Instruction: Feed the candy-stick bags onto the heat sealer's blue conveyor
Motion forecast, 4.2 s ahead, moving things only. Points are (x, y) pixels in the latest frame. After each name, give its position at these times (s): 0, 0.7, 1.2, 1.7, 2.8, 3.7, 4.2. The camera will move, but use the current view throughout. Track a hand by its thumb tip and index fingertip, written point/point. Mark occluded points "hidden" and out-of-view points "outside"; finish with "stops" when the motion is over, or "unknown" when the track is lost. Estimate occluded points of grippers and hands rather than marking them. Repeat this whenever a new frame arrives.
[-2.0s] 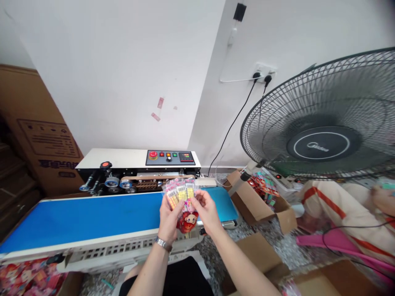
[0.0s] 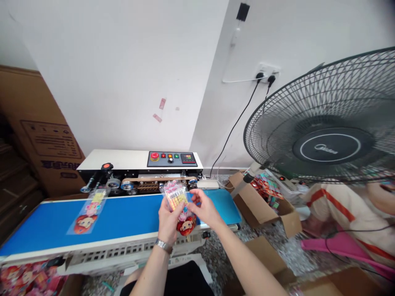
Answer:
bunch of candy-stick bags: (181, 207) (180, 206) (181, 207) (185, 205) (189, 216) (188, 213) (187, 208)
candy-stick bag with cartoon girl: (183, 203) (112, 212) (112, 212) hidden hidden hidden hidden
candy-stick bag with cartoon girl: hidden (197, 205) (194, 203) (147, 209) hidden hidden hidden
left hand: (184, 202)/(176, 193) (183, 202)/(174, 192) (184, 203)/(174, 194) (189, 206)/(178, 191) (194, 214)/(182, 194) (192, 211)/(179, 193) (186, 203)/(178, 190)
right hand: (188, 201)/(190, 192) (197, 199)/(200, 197) (195, 192)/(198, 185) (194, 203)/(195, 198) (196, 204)/(193, 198) (197, 202)/(196, 188) (196, 202)/(197, 200)

